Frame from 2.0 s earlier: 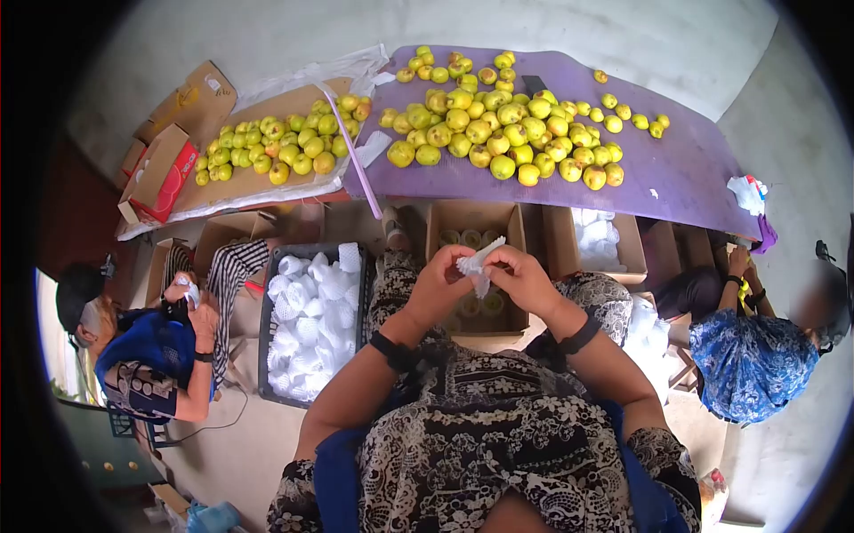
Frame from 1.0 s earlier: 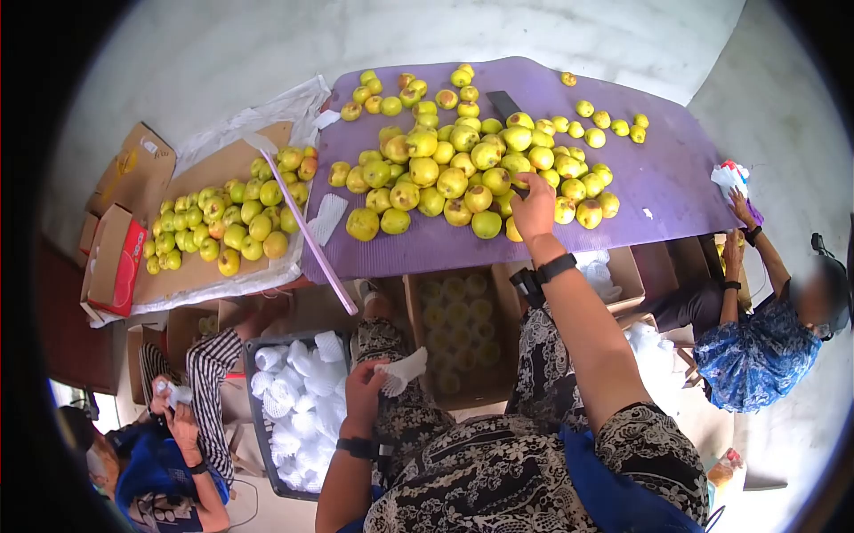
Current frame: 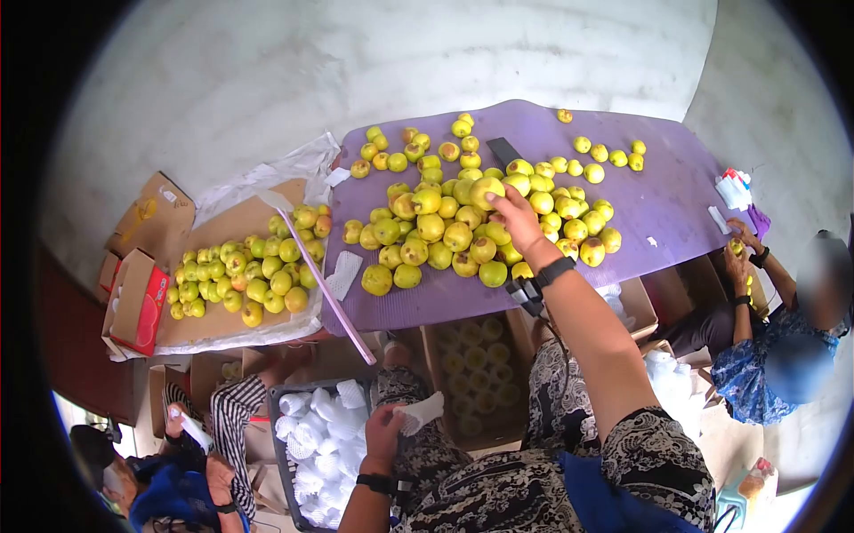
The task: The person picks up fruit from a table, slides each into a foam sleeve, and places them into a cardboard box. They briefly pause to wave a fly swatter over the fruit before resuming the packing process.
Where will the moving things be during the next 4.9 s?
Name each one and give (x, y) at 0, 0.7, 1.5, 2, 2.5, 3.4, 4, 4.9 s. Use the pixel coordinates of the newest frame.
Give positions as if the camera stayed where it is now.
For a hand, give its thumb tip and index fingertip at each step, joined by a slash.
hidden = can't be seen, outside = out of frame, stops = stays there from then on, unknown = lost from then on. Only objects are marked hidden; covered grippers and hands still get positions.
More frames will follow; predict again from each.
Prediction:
white foam net sleeve: (420, 413) (448, 412) (457, 469) (477, 437) (489, 418) (477, 440) (478, 441) (558, 471)
yellow-green fruit: (487, 193) (491, 426) (488, 470) (508, 457) (514, 430) (497, 459) (493, 462) (567, 482)
left hand: (401, 415)/(402, 408) (436, 412)/(427, 403) (460, 449)/(459, 442) (496, 476)/(487, 459) (475, 466)/(472, 448) (438, 466)/(491, 415) (438, 485)/(498, 419) (529, 526)/(552, 420)
right hand: (490, 195)/(486, 186) (519, 456)/(479, 386) (510, 487)/(481, 459) (505, 472)/(499, 433) (508, 450)/(528, 415) (518, 471)/(539, 460) (538, 459)/(551, 456) (592, 493)/(597, 480)

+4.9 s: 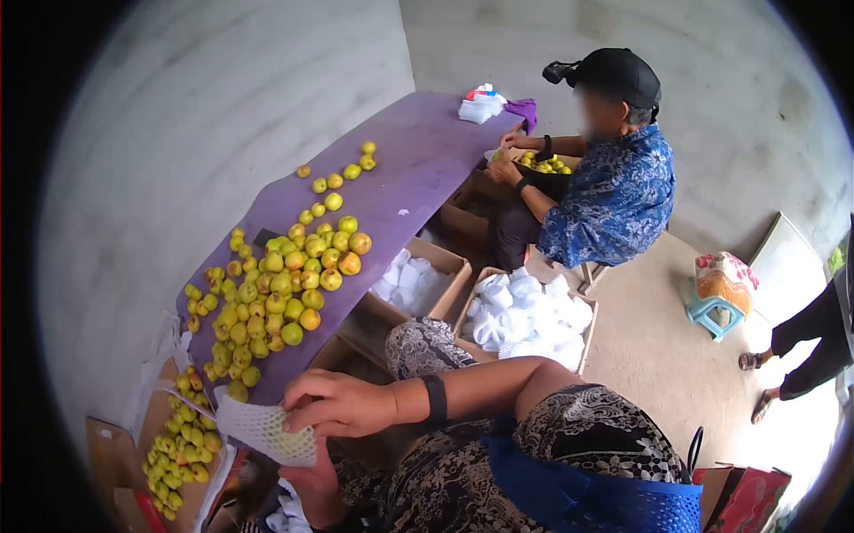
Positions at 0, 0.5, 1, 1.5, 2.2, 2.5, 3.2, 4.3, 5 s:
white foam net sleeve: (267, 430) (256, 445) (292, 425) (308, 426) (301, 428) (306, 438) (310, 440) (305, 430) (412, 429)
yellow-green fruit: (290, 437) (278, 450) (310, 428) (315, 432) (297, 438) (309, 435) (313, 434) (307, 423) (412, 429)
left hand: (280, 474)/(277, 405) (303, 454)/(287, 407) (326, 443)/(267, 424) (332, 458)/(277, 424) (314, 464)/(271, 431) (324, 464)/(281, 429) (322, 466)/(284, 430) (297, 453)/(279, 423) (316, 465)/(310, 454)
right hand: (318, 439)/(294, 427) (318, 433)/(305, 425) (269, 411)/(249, 419) (290, 413)/(280, 422) (317, 445)/(261, 426) (321, 460)/(270, 439) (320, 471)/(266, 447) (306, 449)/(268, 434) (400, 434)/(405, 427)

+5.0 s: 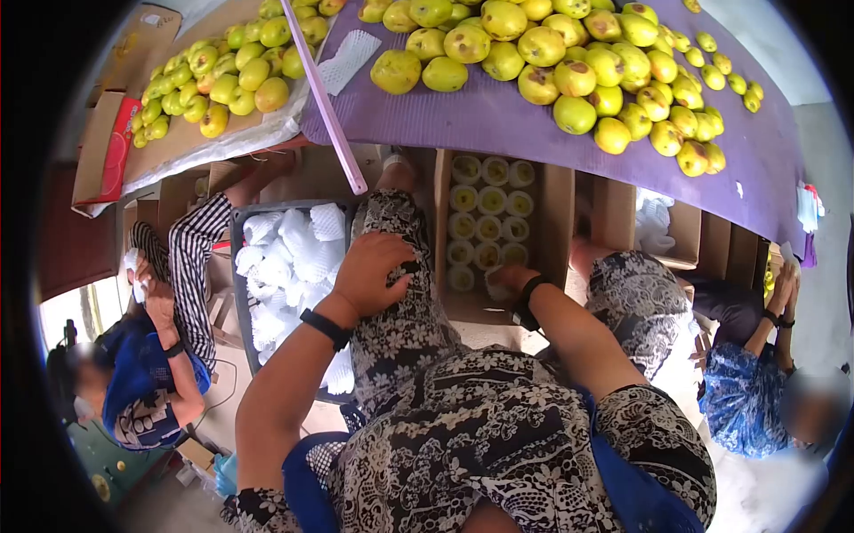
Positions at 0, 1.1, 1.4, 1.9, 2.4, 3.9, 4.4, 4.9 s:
white foam net sleeve: (495, 284) (484, 282) (499, 304) outside outside hidden hidden hidden
yellow-green fruit: (495, 284) (484, 282) (499, 304) outside outside hidden hidden hidden
white foam net sleeve: (347, 61) (347, 61) (347, 61) (347, 61) (347, 61) (349, 57) (411, 82) (520, 303)
left hand: (404, 279)/(411, 258) (398, 262)/(407, 246) (401, 270)/(408, 256) (416, 284)/(417, 265) (423, 287)/(418, 264) (354, 102)/(349, 90) (382, 122)/(362, 109) (500, 334)/(510, 295)
right hand: (488, 284)/(494, 276) (481, 281)/(483, 279) (452, 235)/(457, 234) unknown

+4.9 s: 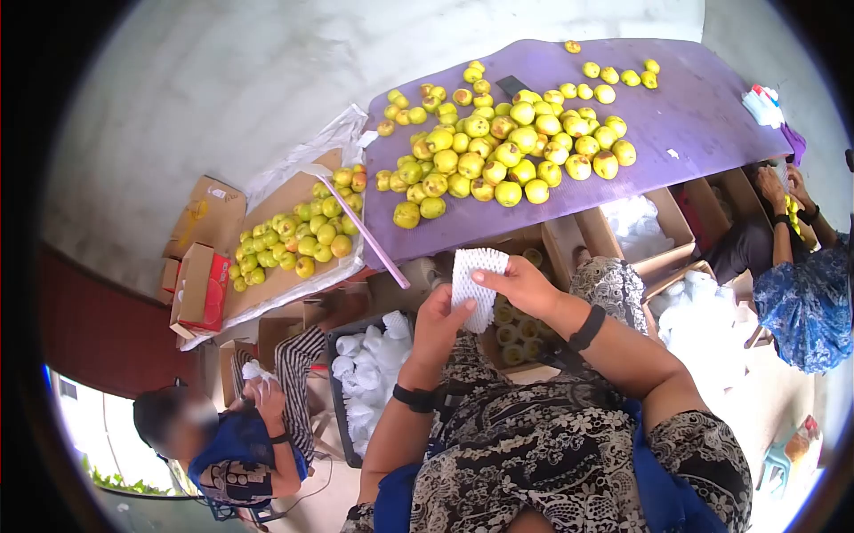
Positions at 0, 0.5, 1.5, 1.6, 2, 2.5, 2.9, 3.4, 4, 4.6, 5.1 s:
white foam net sleeve: (476, 286) (436, 289) (433, 323) (432, 321) (440, 319) (450, 318) (460, 346) (474, 369) (475, 364) (468, 321) (458, 337)
left hand: (467, 302)/(469, 284) (429, 304)/(430, 278) (398, 316)/(382, 277) (401, 317)/(388, 284) (409, 324)/(392, 300) (448, 339)/(437, 314) (478, 360)/(480, 337) (501, 369)/(497, 351) (492, 359)/(487, 336) (443, 342)/(442, 328) (453, 352)/(454, 340)
right hand: (476, 276)/(466, 269) (469, 316)/(470, 308) (461, 322)/(458, 306) (459, 319)/(457, 303) (454, 298)/(453, 282) (454, 315)/(447, 283) (455, 364)/(419, 325) (447, 398)/(454, 399) (454, 394)/(453, 390) (512, 300)/(520, 276) (473, 364)/(478, 348)

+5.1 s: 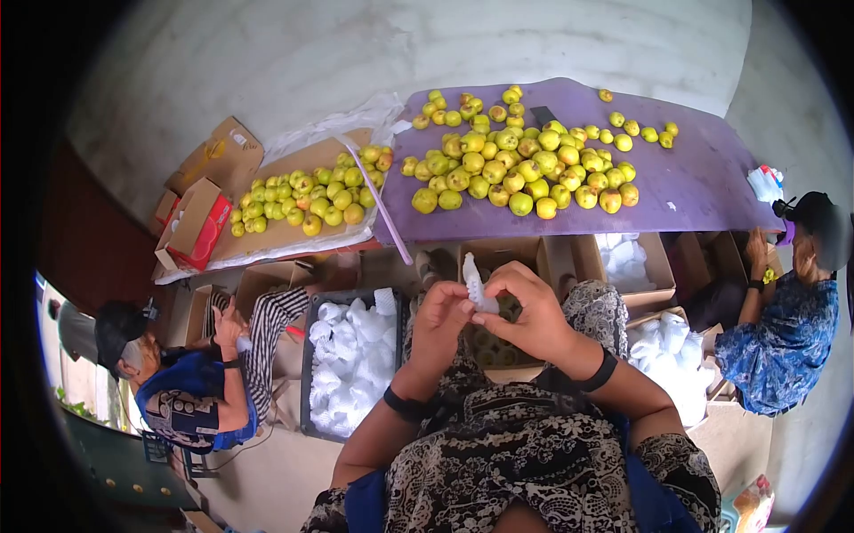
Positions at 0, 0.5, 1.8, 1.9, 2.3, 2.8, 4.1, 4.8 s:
white foam net sleeve: (476, 286) (471, 282) (454, 270) (456, 270) (465, 273) (464, 287) (438, 280) (458, 303)
green fruit with a blemish: hidden hidden (546, 158) (545, 157) (564, 155) (521, 187) (477, 205) (477, 205)
left hand: (466, 303)/(468, 294) (470, 298)/(465, 292) (443, 275)/(442, 269) (443, 275)/(442, 269) (450, 278)/(449, 270) (449, 291)/(449, 284) (425, 286)/(424, 278) (444, 308)/(444, 299)
right hand: (484, 313)/(494, 296) (490, 301)/(494, 293) (547, 167)/(542, 149) (547, 164)/(548, 147) (583, 144)/(556, 149) (520, 183)/(521, 176) (451, 138)/(428, 123) (333, 352)/(249, 299)

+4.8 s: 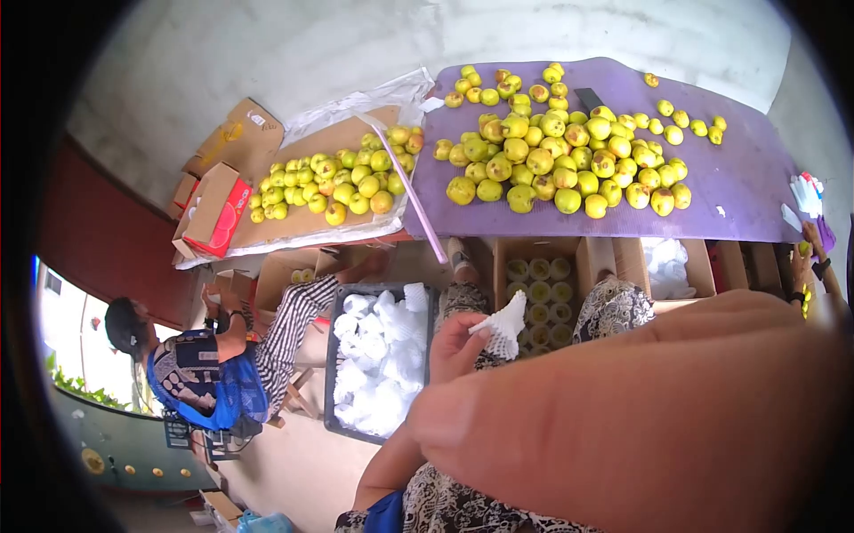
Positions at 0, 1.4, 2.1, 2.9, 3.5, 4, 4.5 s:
white foam net sleeve: (502, 326) (471, 303) (456, 304) (431, 314) (452, 326) (470, 337) (475, 323)
yellow-green fruit: (540, 161) (540, 160) (551, 153) (487, 271) (468, 318) (495, 301) (500, 324)
left hand: (486, 331)/(485, 321) (453, 306)/(453, 298) (444, 305)/(446, 297) (417, 318)/(419, 309) (450, 317)/(444, 311) (454, 323)/(460, 318) (473, 322)/(473, 310)
right hand: (374, 523)/(251, 511) (544, 172)/(536, 158) (543, 163)/(549, 140) (489, 317)/(473, 252) (480, 352)/(466, 307) (500, 332)/(492, 300) (502, 361)/(489, 301)

